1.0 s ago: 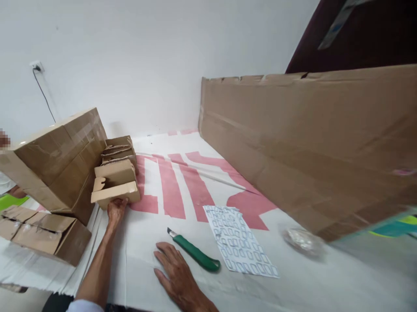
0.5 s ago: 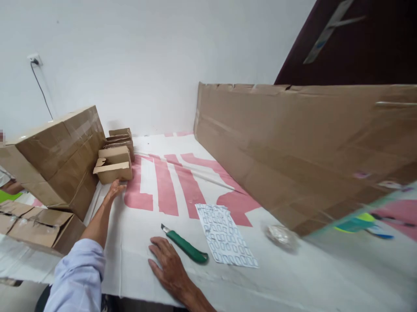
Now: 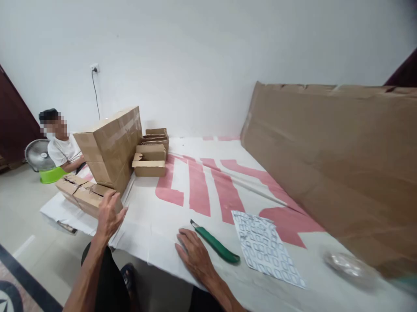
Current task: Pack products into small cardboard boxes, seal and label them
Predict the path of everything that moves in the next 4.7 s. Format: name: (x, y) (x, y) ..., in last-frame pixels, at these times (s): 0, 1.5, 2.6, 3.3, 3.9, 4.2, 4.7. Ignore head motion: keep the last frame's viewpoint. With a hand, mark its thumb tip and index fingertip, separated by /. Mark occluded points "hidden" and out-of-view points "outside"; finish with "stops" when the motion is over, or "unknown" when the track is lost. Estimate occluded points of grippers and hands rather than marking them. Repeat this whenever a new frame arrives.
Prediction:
small taped cardboard box: (96, 198) (155, 226) (163, 231) (171, 231) (166, 230) (166, 226) (169, 226)
left hand: (124, 207)/(122, 194) (130, 237)/(124, 219) (141, 261)/(132, 217) (151, 271)/(136, 215) (153, 263)/(137, 215) (153, 259)/(138, 217) (157, 259)/(141, 216)
right hand: (179, 243)/(176, 237) (186, 242)/(178, 238) (192, 247)/(186, 244) (192, 246)/(187, 243) (172, 250)/(167, 244) (141, 246)/(138, 246) (143, 239)/(144, 241)

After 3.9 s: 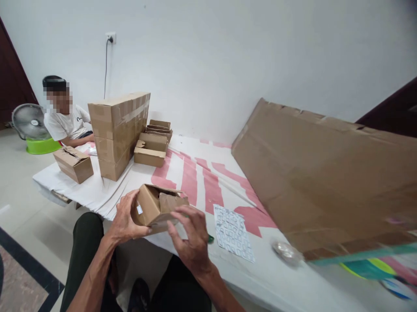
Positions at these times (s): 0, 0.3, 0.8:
right hand: (172, 219)/(170, 213) (144, 214)/(141, 214) (143, 210)/(144, 212)

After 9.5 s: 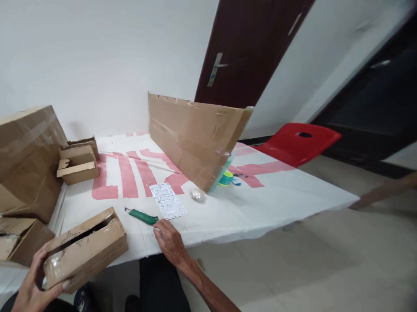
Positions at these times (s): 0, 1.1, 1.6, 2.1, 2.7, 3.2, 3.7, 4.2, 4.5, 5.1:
small taped cardboard box: (85, 250) (83, 261) (83, 266) (82, 261) (81, 262) (80, 264) (76, 274) (80, 274) (92, 267) (86, 263)
colorful printed product pouch: hidden hidden (91, 259) (91, 259) (91, 259) (91, 259) (91, 259) (91, 259) (94, 261) (66, 245)
green utility knife: (143, 217) (140, 231) stops
left hand: (66, 272)/(55, 247) (54, 268)/(60, 245) (69, 299)/(61, 245) (69, 286)/(60, 241) (69, 285)/(59, 240) (70, 288)/(59, 241) (73, 308)/(56, 250) (82, 301)/(66, 247) (82, 306)/(67, 246) (80, 275)/(61, 229)
right hand: (158, 229)/(154, 230) (128, 246)/(122, 229) (134, 268)/(125, 261) (130, 253)/(125, 250) (126, 262)/(118, 258) (123, 262)/(119, 272) (117, 251)/(112, 248) unknown

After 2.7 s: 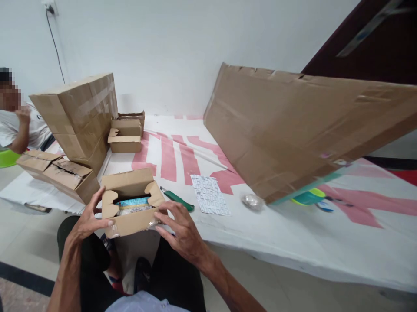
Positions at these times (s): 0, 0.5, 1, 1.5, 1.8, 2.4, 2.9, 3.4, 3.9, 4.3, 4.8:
small taped cardboard box: (132, 205) (131, 207) (127, 212) (130, 214) (135, 214) (135, 208) (136, 215) stops
colorful printed product pouch: (133, 205) (133, 205) (133, 205) (133, 205) (132, 211) (131, 186) (138, 208) (128, 165) (130, 177) stops
left hand: (113, 219)/(105, 187) (113, 221)/(105, 188) (114, 235)/(104, 193) (120, 233)/(111, 194) (121, 236)/(111, 193) (122, 216)/(108, 180) (128, 196)/(125, 177) (111, 174)/(108, 162) (117, 183)/(111, 175) (118, 184)/(110, 176) (121, 185)/(111, 177)
right hand: (159, 222)/(154, 217) (158, 221)/(153, 226) (152, 212)/(148, 208) unknown

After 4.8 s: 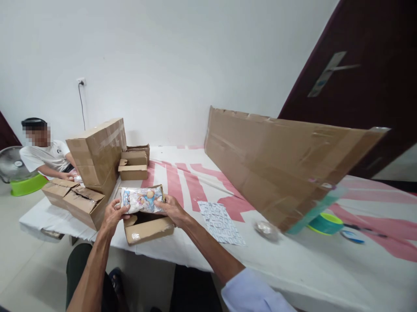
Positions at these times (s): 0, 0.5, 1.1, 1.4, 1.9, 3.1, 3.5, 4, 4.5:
small taped cardboard box: (148, 224) (148, 224) (148, 224) (150, 214) (154, 216) (149, 208) (144, 202) (142, 198) (138, 192)
colorful printed product pouch: (142, 200) (139, 176) (132, 179) (105, 164) (133, 179) (139, 171) stops
left hand: (133, 207)/(125, 201) (126, 186)/(117, 178) (122, 185)/(117, 180) (100, 175)/(93, 172) (125, 185)/(119, 184) (122, 225)/(119, 224) (127, 226)/(122, 226) (147, 218)/(144, 225) (143, 207)/(142, 217)
right hand: (152, 202)/(151, 199) (159, 176)/(154, 173) (161, 182)/(156, 176) (164, 194)/(162, 190) (167, 202)/(162, 205) (165, 197)/(165, 204) (163, 189)/(160, 197) (165, 190)/(152, 193) (158, 193)/(153, 191)

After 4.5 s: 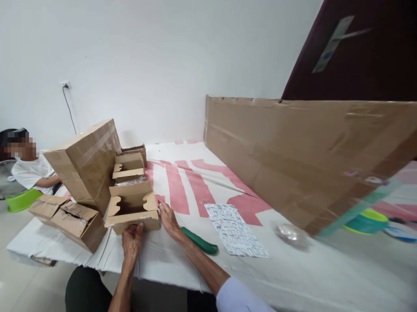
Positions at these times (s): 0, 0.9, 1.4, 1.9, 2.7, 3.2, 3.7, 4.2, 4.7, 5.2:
small taped cardboard box: (133, 208) (127, 199) (127, 191) (130, 183) (135, 171) stops
left hand: (141, 222)/(143, 233) (138, 210)/(138, 220) (136, 204)/(135, 213) unknown
right hand: (158, 203)/(153, 200) (193, 248)/(184, 234) (194, 250)/(186, 235) (195, 251)/(188, 235) (197, 250)/(190, 235) (196, 248)/(188, 234) (195, 248)/(188, 235) (196, 252)/(189, 236) stops

